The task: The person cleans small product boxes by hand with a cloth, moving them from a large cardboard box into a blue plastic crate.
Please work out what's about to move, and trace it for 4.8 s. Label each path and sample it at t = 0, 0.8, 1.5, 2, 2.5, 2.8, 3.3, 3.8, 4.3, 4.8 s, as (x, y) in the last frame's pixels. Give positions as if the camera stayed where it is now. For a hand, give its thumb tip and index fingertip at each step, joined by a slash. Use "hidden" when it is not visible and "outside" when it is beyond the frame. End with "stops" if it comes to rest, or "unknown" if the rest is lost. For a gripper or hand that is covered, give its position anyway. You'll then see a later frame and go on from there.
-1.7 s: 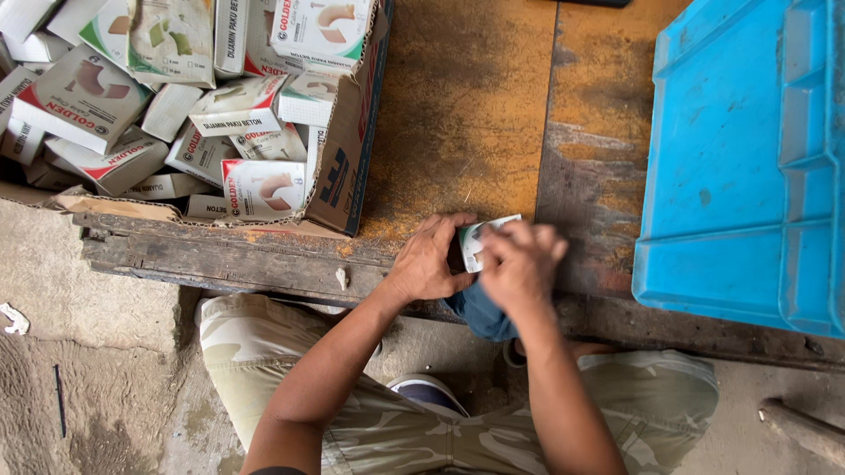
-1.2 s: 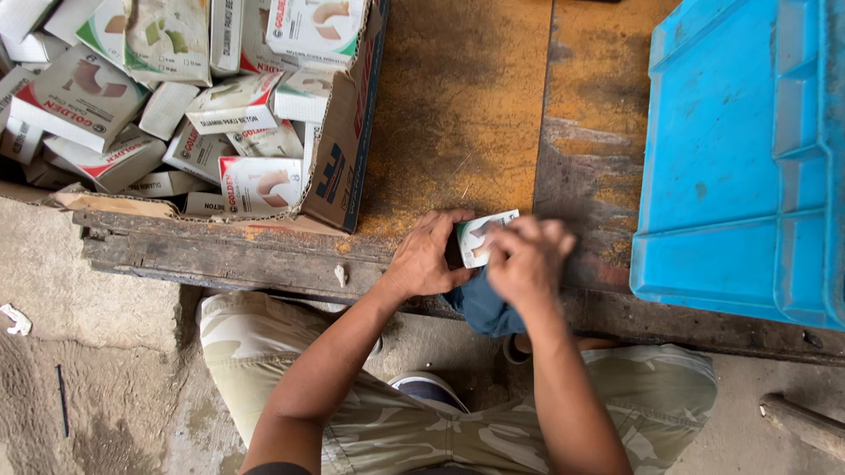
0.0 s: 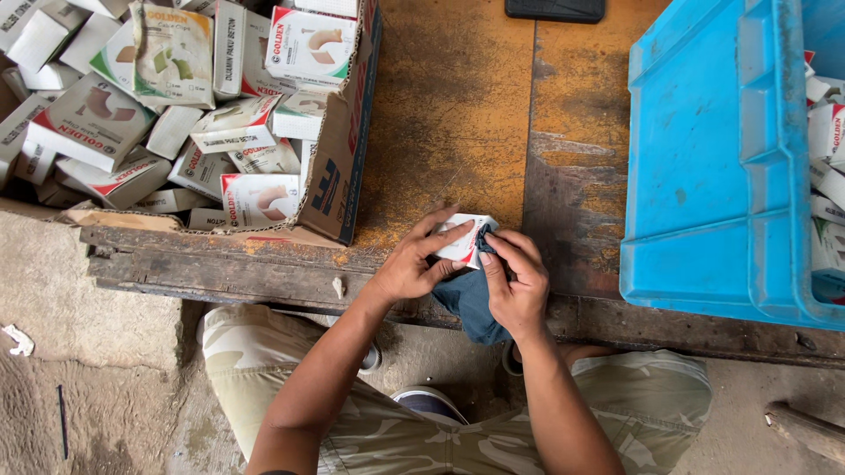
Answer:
dark blue cloth: (473, 297) (464, 299) (469, 295) (469, 296) (466, 297) (458, 297) (456, 301) (477, 297) (467, 306) (467, 306)
left hand: (464, 264)/(470, 223) (452, 249)/(468, 233) (457, 249)/(469, 233) (455, 247)/(469, 231) (455, 246)/(469, 230) (454, 246)/(467, 231) (454, 246)/(467, 233) (457, 245)/(470, 231) (460, 252)/(469, 233) (458, 255)/(441, 203)
right hand: (487, 252)/(487, 236) (457, 264)/(454, 254) (490, 240)/(488, 233) (497, 246)/(488, 237) (487, 248)/(484, 243) (477, 253)/(471, 246) (464, 259)/(456, 254) (494, 228)/(490, 222) (487, 251)/(497, 216) (471, 251)/(496, 209)

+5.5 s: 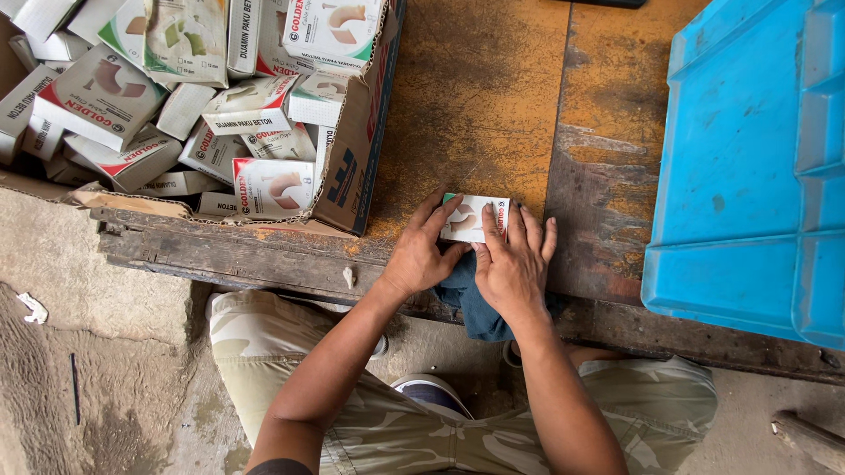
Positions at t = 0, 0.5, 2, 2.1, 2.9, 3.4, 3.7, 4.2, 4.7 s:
small white product box: (474, 219) (481, 222) (473, 229) (473, 229) (486, 232) stops
left hand: (468, 248)/(462, 196) (475, 249)/(481, 221) (470, 236)/(470, 220) (468, 238)/(470, 223) (477, 250)/(481, 234) stops
right hand: (475, 241)/(485, 208) (481, 245)/(496, 212) (487, 245)/(489, 218) (485, 244)/(489, 219) (488, 256)/(501, 227) (487, 258)/(498, 224) (490, 260)/(499, 223) (494, 258)/(494, 226) (494, 260)/(494, 232)

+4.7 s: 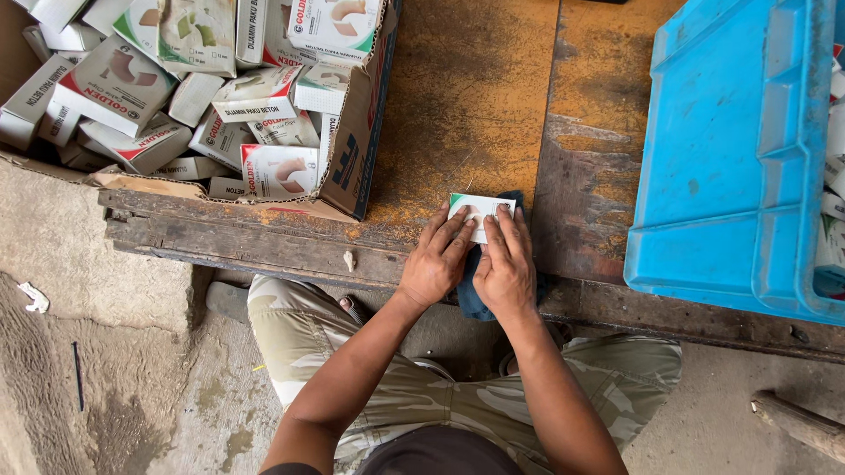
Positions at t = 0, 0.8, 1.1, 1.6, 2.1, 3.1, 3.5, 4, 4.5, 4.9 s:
small white product box: (481, 218) (482, 214) (482, 209) (479, 212) (481, 223) (519, 222) (553, 217) (628, 144) outside outside
left hand: (472, 238)/(475, 221) (475, 233)/(478, 214) (477, 227)/(478, 209) (475, 232)/(475, 213) (475, 244)/(477, 224) (510, 243)/(513, 223) (542, 238)/(548, 217) (613, 174)/(626, 142) outside unknown
right hand: (487, 243)/(486, 216) (493, 238)/(487, 213) (492, 234)/(487, 206) (489, 239)/(484, 210) (490, 251)/(485, 221) (526, 251)/(527, 218) (557, 246)/(559, 214) (632, 189)/(639, 137) outside outside

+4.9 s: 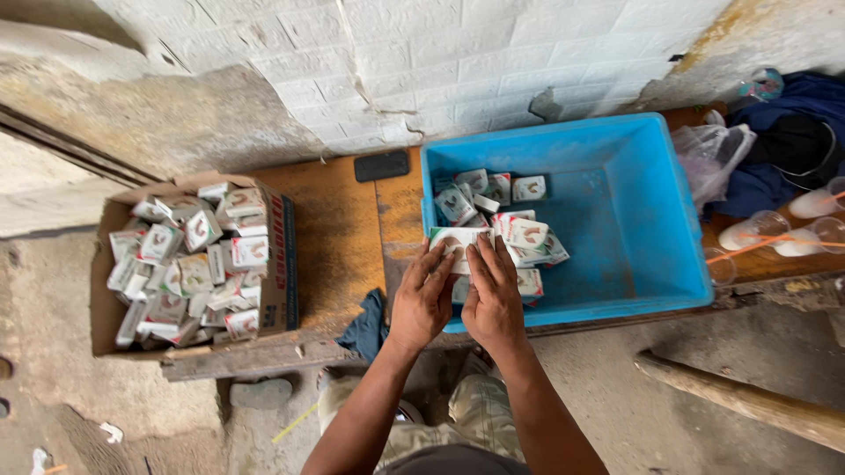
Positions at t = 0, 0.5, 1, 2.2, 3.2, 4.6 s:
small white product box: (462, 249) (498, 248) (502, 216) (534, 176) (519, 183) (515, 198)
left hand: (456, 271)/(454, 252) (492, 269)/(492, 253) (491, 238)/(487, 216) (528, 188)/(530, 175) (514, 193)/(511, 181) (514, 206)/(511, 192)
right hand: (476, 276)/(466, 248) (513, 275)/(505, 245) (510, 243)/(509, 218) (541, 195)/(543, 174) (522, 200)/(525, 183) (525, 203)/(526, 186)

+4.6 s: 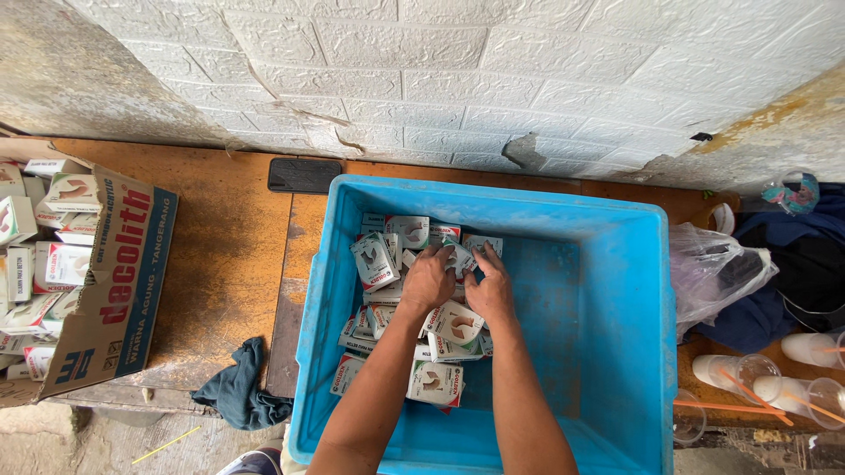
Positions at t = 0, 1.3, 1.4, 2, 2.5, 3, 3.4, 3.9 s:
left hand: (453, 270)/(454, 249) (305, 327)/(299, 311) (281, 333)/(272, 317) (202, 345)/(189, 333) (130, 366)/(113, 355) (3, 350)/outside outside outside
right hand: (466, 270)/(473, 247) (337, 310)/(341, 300) (311, 310)/(313, 301) (230, 322)/(227, 316) (174, 337)/(175, 331) (33, 325)/(30, 315) outside outside

